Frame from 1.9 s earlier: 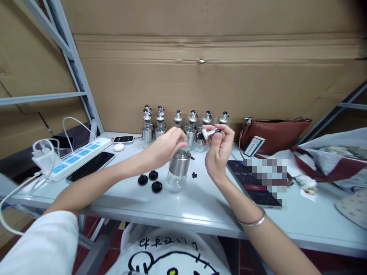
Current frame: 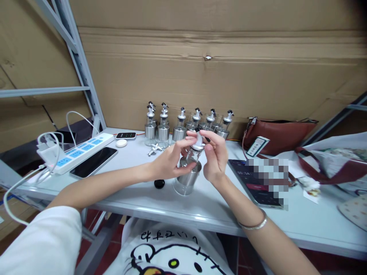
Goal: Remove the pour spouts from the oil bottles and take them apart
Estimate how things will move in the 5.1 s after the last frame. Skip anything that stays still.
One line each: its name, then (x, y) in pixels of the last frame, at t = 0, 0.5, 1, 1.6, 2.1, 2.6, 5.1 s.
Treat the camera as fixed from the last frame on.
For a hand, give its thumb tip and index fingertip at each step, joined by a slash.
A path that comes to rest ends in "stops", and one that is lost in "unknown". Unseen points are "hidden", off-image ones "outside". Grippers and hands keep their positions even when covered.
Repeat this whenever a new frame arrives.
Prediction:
glass oil bottle with steel sleeve: (188, 175) (187, 176) (186, 158) (176, 134) stops
assembled silver and black pour spout: (198, 144) (196, 144) (192, 129) (179, 110) stops
left hand: (194, 164)/(196, 144) (194, 165)/(194, 143) (194, 146)/(188, 132) (179, 124)/(178, 115) (178, 130)/(176, 110) (166, 135)/(148, 111) (157, 136)/(142, 120)
right hand: (207, 146)/(201, 132) (205, 145)/(200, 132) (206, 144)/(208, 130) (203, 142)/(205, 131) (200, 139)/(200, 129) (195, 138)/(189, 130) (216, 125)/(228, 117)

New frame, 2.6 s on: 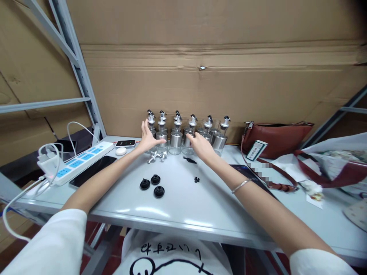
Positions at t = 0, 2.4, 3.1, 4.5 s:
silver pour spout body: (151, 160) (151, 160) (153, 158) (171, 167)
left hand: (165, 142)/(146, 119) (156, 143)/(142, 128) (149, 157)/(156, 157) (170, 166)/(170, 164)
right hand: (193, 144)/(187, 137) (214, 131)/(225, 123) (216, 150)/(214, 153) (174, 161)/(174, 160)

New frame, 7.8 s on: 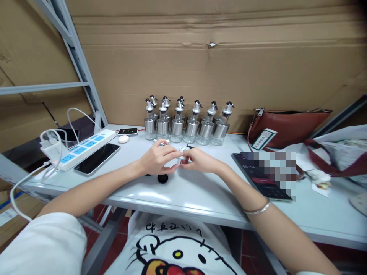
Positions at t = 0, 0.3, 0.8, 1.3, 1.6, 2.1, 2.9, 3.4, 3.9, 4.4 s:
silver pour spout body: (182, 156) (181, 154) (181, 152) (181, 152) (181, 152) (184, 153) (184, 153) (184, 150) (192, 144) (192, 144)
left hand: (177, 162)/(183, 156) (174, 162)/(181, 156) (174, 161)/(182, 155) (174, 161)/(182, 156) (174, 160)/(183, 156) (175, 160)/(184, 156) (176, 162)/(184, 158) (177, 160)/(184, 152) (159, 161)/(160, 162) (162, 163)/(163, 163)
right hand: (183, 166)/(184, 166) (186, 151)/(186, 147) (186, 150)/(187, 145) (185, 149)/(184, 145) (185, 148)/(184, 146) (188, 144)/(182, 145) (188, 149)/(181, 149) (188, 146)/(182, 145) (194, 136)/(189, 141) (193, 135)/(190, 141)

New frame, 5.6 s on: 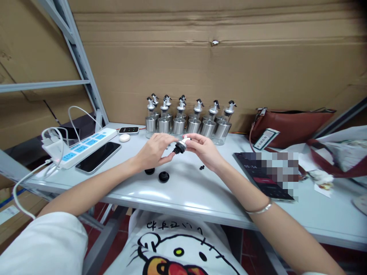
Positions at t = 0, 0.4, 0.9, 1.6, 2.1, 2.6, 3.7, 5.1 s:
silver pour spout body: (183, 144) (181, 144) (179, 144) (178, 143) (178, 143) (178, 143) (178, 145) (175, 149)
round black stopper: (179, 148) (177, 149) (176, 148) (177, 149) (177, 149) (177, 149) (176, 150) (170, 152)
right hand: (185, 142)/(184, 137) (183, 143)/(184, 140) (179, 155)/(179, 146) (181, 156)/(179, 146) (180, 156)/(180, 146) (180, 156)/(179, 147) (181, 154)/(180, 149) (202, 152)/(199, 154)

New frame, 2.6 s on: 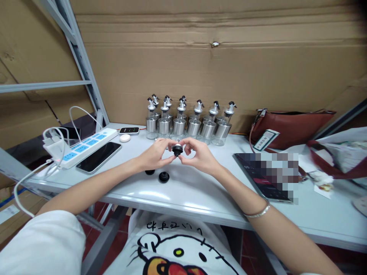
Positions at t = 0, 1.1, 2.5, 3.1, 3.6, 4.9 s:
silver pour spout body: (178, 144) (178, 145) (175, 150) (175, 149) (176, 152) (178, 158)
round black stopper: (177, 150) (177, 150) (171, 152) (170, 153) (171, 155) (172, 160)
black spout lever: hidden hidden (197, 154) (183, 145) (183, 149) (185, 156)
left hand: (174, 156)/(178, 147) (175, 155)/(177, 148) (170, 155)/(180, 145) (168, 153)/(181, 137) (171, 156)/(184, 143) (171, 162)/(187, 151)
right hand: (180, 156)/(179, 147) (181, 154)/(181, 150) (202, 153)/(199, 155) (185, 148)/(184, 147) (185, 151)/(181, 149) (184, 164)/(177, 157)

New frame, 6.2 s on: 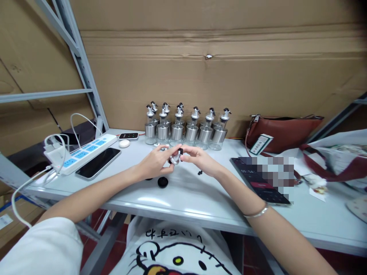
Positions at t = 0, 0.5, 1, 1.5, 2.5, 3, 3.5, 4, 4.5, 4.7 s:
silver pour spout body: (175, 157) (186, 142) (217, 126) (225, 123) (230, 118) (218, 123) (207, 128) (208, 128) (200, 133) (200, 135)
round black stopper: (171, 160) hidden hidden hidden hidden hidden (202, 128) (202, 133) (198, 139) (197, 141)
black spout lever: (181, 152) (192, 137) (225, 120) (234, 116) (242, 114) (229, 117) (217, 124) (214, 118) (203, 122) (202, 124)
glass oil bottle with steel sleeve: hidden hidden hidden hidden (200, 75) (188, 141) (187, 156) (190, 160) (191, 164) (191, 164)
left hand: (171, 162)/(183, 145) (178, 129)/(186, 115) (188, 107)/(195, 106) (189, 114)/(194, 112) (200, 45)/(199, 44) (194, 115)/(192, 119) (193, 134)/(192, 135) (198, 147)/(192, 129) (199, 152)/(200, 129) (198, 152)/(199, 131)
right hand: (179, 157)/(176, 156) (190, 140)/(186, 139) (222, 122)/(219, 121) (230, 119)/(227, 117) (237, 115)/(233, 113) (226, 118)/(218, 116) (209, 127)/(211, 111) (213, 125)/(213, 113) (206, 128)/(202, 116) (204, 130)/(200, 118)

